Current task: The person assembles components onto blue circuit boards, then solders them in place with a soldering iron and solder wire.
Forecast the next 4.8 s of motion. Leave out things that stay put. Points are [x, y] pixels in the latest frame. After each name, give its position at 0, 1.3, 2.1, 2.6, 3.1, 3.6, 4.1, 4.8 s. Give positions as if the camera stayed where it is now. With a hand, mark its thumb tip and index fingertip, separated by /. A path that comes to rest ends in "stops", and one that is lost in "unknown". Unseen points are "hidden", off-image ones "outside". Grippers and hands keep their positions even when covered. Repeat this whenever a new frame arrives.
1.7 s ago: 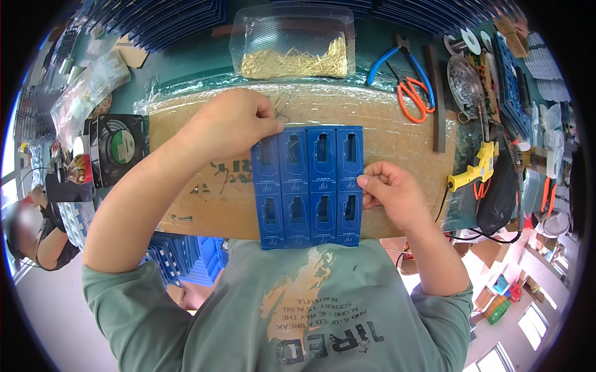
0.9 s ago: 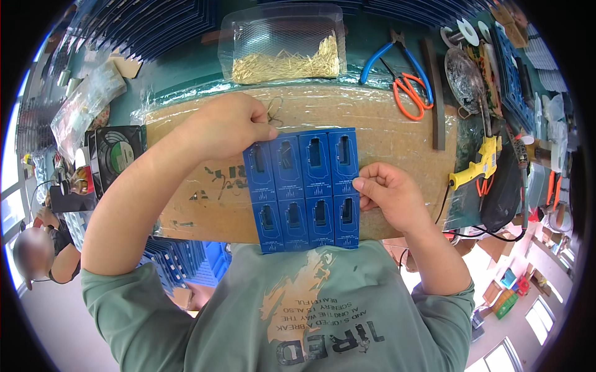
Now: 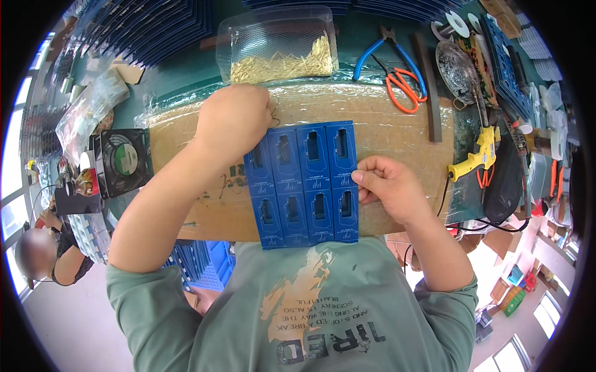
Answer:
blue circuit board panel with white connectors: [304, 187] [302, 185] [301, 185] [305, 186] [303, 174] [289, 196] [285, 186] [286, 181]
left hand: [261, 112]/[257, 109] [275, 48]/[275, 44] [232, 171]/[231, 170] [254, 210]/[249, 202] [252, 205]/[249, 197] [212, 199]/[206, 187] [208, 184]/[204, 177] [210, 178]/[209, 176]
right hand: [355, 173]/[353, 176] [353, 174]/[352, 175] [356, 198]/[354, 196] [362, 200]/[358, 195] [358, 195]/[357, 188] [366, 174]/[361, 160] [361, 164]/[356, 148] [371, 196]/[371, 189]

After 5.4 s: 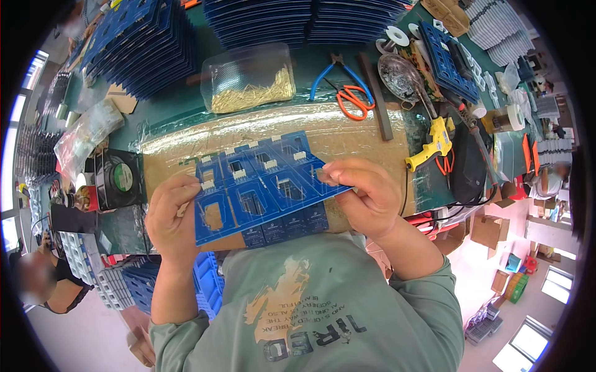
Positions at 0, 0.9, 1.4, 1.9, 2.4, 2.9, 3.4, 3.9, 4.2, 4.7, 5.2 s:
blue circuit board panel with white connectors: [260, 188] [263, 188] [262, 186] [243, 170] [240, 168] [238, 165] [237, 164] [236, 164] [236, 164] [238, 163] [239, 172]
left hand: [202, 196]/[192, 187] [195, 195]/[195, 189] [193, 197]/[194, 192] [184, 201]/[185, 192] [182, 205]/[188, 197] [194, 208]/[196, 204] [209, 208]/[210, 208] [212, 211]/[213, 209] [213, 212]/[215, 209] [214, 214]/[218, 210] [184, 195]/[183, 188]
right hand: [340, 186]/[335, 177] [336, 188]/[337, 167] [341, 187]/[339, 168] [342, 183]/[337, 163] [336, 177]/[333, 165] [329, 174]/[331, 169] [327, 169]/[334, 167] [326, 168]/[333, 167] [325, 168]/[332, 167] [325, 167]/[333, 166] [326, 169]/[325, 160]

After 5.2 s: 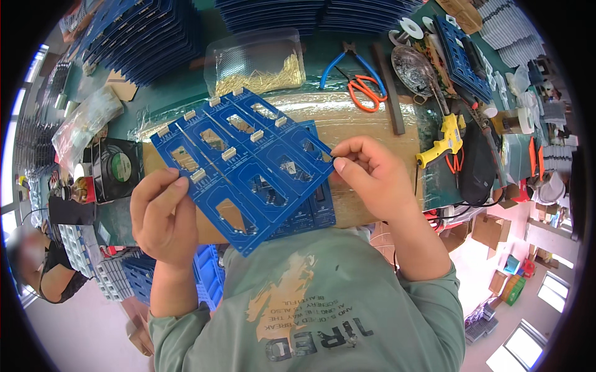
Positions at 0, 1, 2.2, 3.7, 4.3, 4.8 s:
blue circuit board panel with white connectors: [243, 163] [253, 166] [249, 168] [387, 181] [311, 188] [299, 193]
left hand: [184, 187]/[183, 180] [184, 180]/[181, 173] [179, 181]/[176, 173] [307, 114]/[305, 110] [299, 119]/[300, 114] [270, 131]/[273, 123]
right hand: [336, 162]/[335, 152] [340, 153]/[333, 161] [337, 154]/[330, 160] [374, 144]/[353, 150] [346, 139]/[339, 143] [412, 123]/[404, 123]

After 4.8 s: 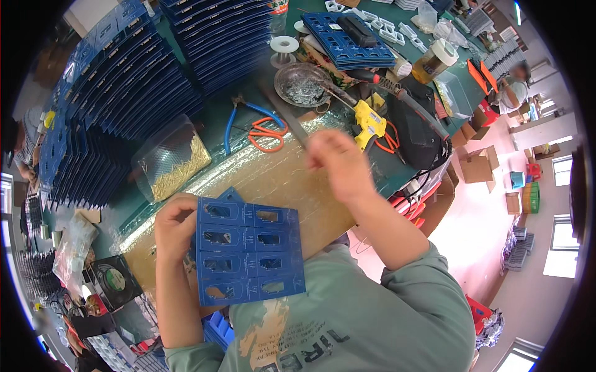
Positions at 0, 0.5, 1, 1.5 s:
soldering iron with gray handle: [395, 90] [426, 106] [303, 175] [292, 183]
left hand: [203, 213]/[201, 207] [210, 207]/[210, 203] [212, 205]/[212, 201] [216, 204]/[215, 200]
right hand: [314, 141]/[309, 144] [438, 114]/[428, 113] [300, 176]/[288, 168] [285, 186]/[275, 175]

